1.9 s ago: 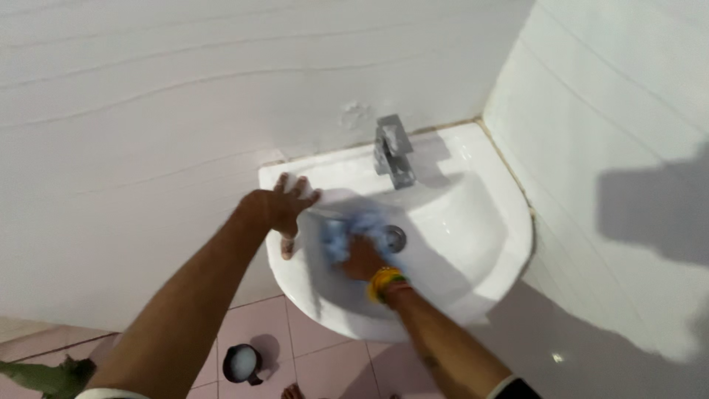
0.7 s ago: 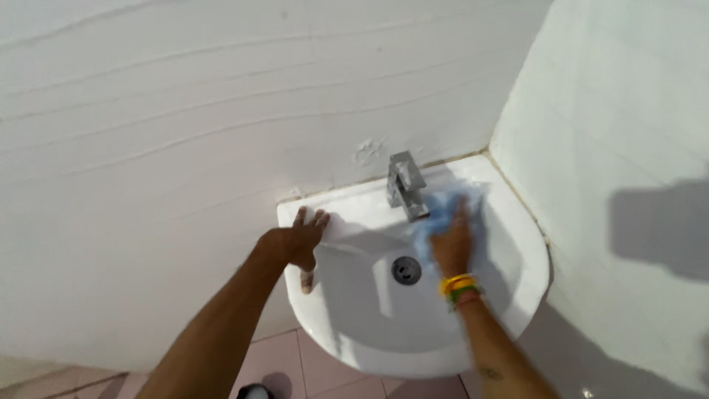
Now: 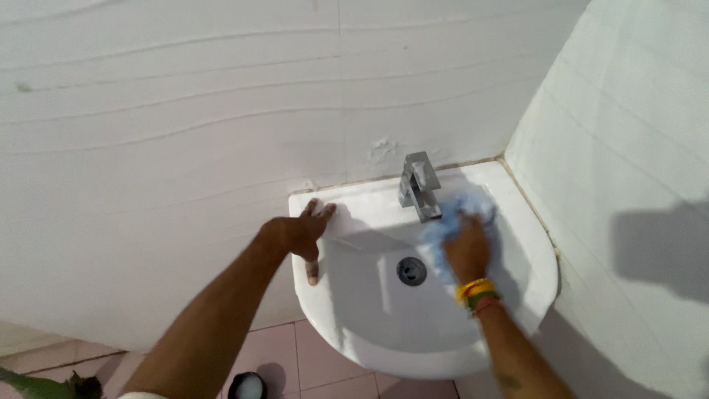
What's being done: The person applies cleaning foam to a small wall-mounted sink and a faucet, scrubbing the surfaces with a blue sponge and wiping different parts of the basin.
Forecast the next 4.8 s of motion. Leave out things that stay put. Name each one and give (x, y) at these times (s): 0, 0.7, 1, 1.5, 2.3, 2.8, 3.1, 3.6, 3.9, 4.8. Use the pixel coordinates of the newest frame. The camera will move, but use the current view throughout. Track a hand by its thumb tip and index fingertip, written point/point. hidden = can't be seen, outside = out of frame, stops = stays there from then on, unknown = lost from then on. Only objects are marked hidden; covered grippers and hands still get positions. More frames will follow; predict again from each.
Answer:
light blue mesh sponge: (460, 227) (473, 211) (354, 240) (422, 220) (449, 187) (443, 171) (466, 162) (489, 193) (481, 171) (477, 172)
left hand: (311, 280)/(334, 201) (308, 277)/(344, 209) (301, 279)/(342, 216) (345, 259)/(363, 203) (373, 222)/(374, 211) (369, 220)/(369, 205) (371, 216)/(368, 202) (372, 214)/(372, 203) (378, 214)/(377, 203) (372, 217)/(375, 207)
right hand: (449, 238)/(458, 211) (460, 224)/(471, 199) (365, 259)/(351, 233) (428, 235)/(429, 211) (443, 201)/(448, 186) (426, 203)/(430, 185) (443, 184)/(455, 166) (475, 206)/(491, 187) (472, 178)/(489, 158) (473, 174)/(473, 155)

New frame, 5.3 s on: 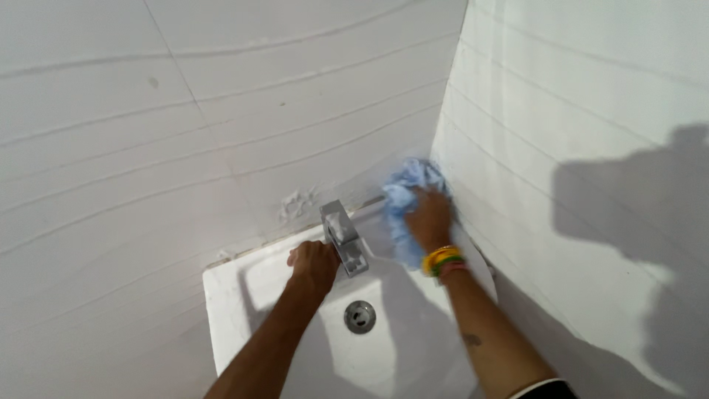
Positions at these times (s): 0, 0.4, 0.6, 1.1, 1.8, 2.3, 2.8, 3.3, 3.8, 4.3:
light blue mesh sponge: (414, 205) (415, 223) (431, 244) (451, 264) (460, 309) (455, 351) (371, 393) (364, 383) (437, 389) (442, 371)
left hand: (313, 277)/(317, 264) (314, 278)/(315, 262) (313, 283)/(312, 269) (332, 307)/(319, 273) (319, 393)/(318, 374) outside/(341, 368) outside/(320, 371) outside outside/(315, 359) outside/(301, 355)
right hand: (390, 216)/(389, 198) (405, 241)/(405, 213) (427, 261)/(429, 231) (442, 296)/(438, 265) (450, 330)/(468, 301) (448, 385)/(452, 354) outside/(379, 383) outside/(346, 370) (402, 391)/(407, 348) (456, 398)/(453, 352)

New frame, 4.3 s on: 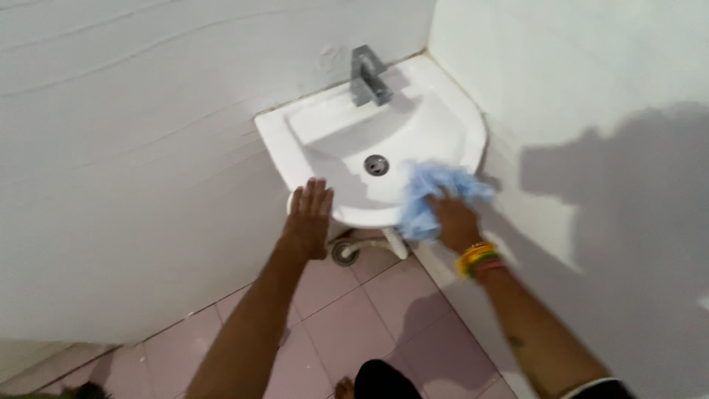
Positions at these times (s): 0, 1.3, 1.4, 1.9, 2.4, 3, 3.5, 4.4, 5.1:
light blue mesh sponge: (439, 196) (435, 207) (457, 198) (409, 215) (378, 215) (378, 224) (416, 206) (391, 222) (390, 221)
left hand: (321, 252)/(328, 190) (335, 254)/(338, 195) (335, 253)/(336, 196) (330, 243)/(339, 194) (337, 243)/(338, 191) (342, 246)/(341, 197) (337, 252)/(336, 197) (347, 248)/(341, 196) (352, 244)/(344, 197)
right hand: (449, 213)/(447, 181) (416, 238)/(415, 207) (430, 229)/(437, 199) (386, 246)/(387, 210) (371, 243)/(368, 202) (364, 239)/(357, 191) (398, 221)/(396, 194) (372, 249)/(372, 217) (377, 246)/(376, 213)

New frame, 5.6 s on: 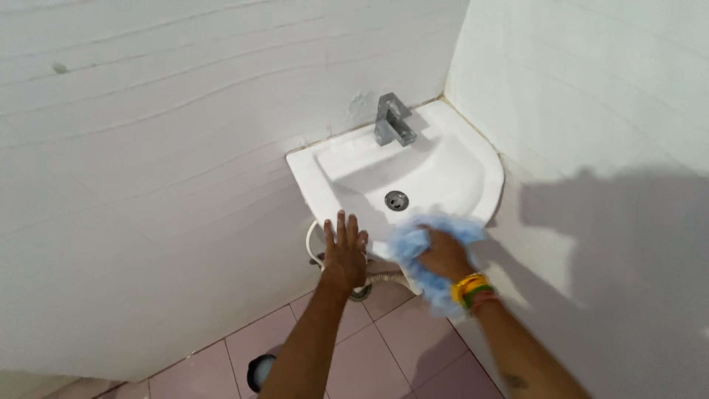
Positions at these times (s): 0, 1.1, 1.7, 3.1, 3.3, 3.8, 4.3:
light blue mesh sponge: (433, 253) (468, 235) (441, 243) (402, 254) (462, 234) (407, 254) (448, 244)
left hand: (358, 262)/(361, 229) (358, 265)/(360, 227) (351, 280)/(352, 227) (356, 287)/(353, 233) (354, 283)/(354, 231) (355, 287)/(359, 235) (355, 280)/(358, 234)
right hand: (412, 259)/(412, 228) (421, 263)/(419, 231) (422, 267)/(417, 234) (405, 267)/(400, 235) (437, 255)/(433, 224) (385, 281)/(380, 248) (422, 260)/(422, 227)

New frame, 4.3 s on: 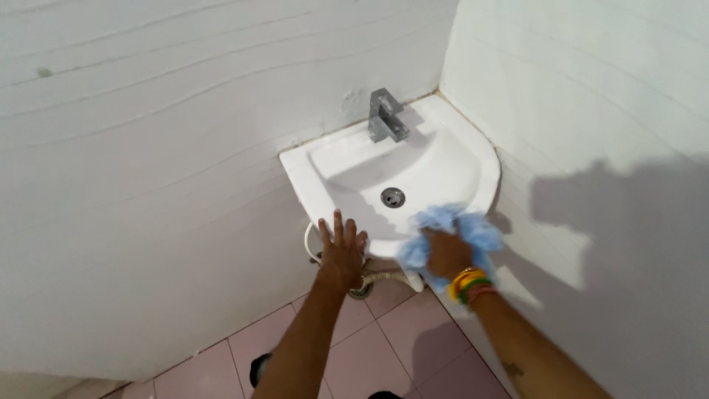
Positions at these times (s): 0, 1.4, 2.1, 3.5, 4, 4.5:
light blue mesh sponge: (450, 239) (409, 253) (405, 254) (454, 232) (459, 238) (436, 253)
left hand: (357, 277)/(360, 231) (357, 283)/(360, 232) (355, 274)/(362, 229) (360, 269)/(361, 225) (365, 270)/(365, 224) (366, 260)/(363, 229)
right hand: (424, 256)/(424, 223) (386, 269)/(383, 235) (389, 272)/(381, 239) (433, 234)/(434, 215) (436, 244)/(433, 224) (426, 246)/(419, 226)

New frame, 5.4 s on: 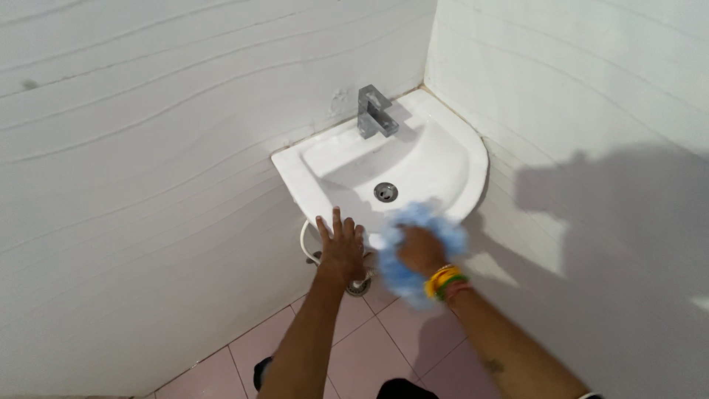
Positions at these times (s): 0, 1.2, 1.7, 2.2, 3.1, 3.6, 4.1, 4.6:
light blue mesh sponge: (419, 248) (416, 245) (457, 225) (453, 226) (461, 188) (457, 191) (434, 218) (425, 230)
left hand: (366, 272)/(356, 227) (357, 275)/(352, 229) (360, 273)/(351, 226) (345, 276)/(344, 229) (385, 279)/(368, 240) (389, 279)/(371, 236) (392, 282)/(370, 237) (392, 277)/(374, 232)
right hand: (403, 248)/(399, 228) (399, 246)/(394, 230) (434, 221)/(428, 207) (430, 217)/(422, 204) (436, 202)/(426, 188) (439, 199)/(429, 187) (423, 219)/(412, 208) (409, 235)/(399, 223)

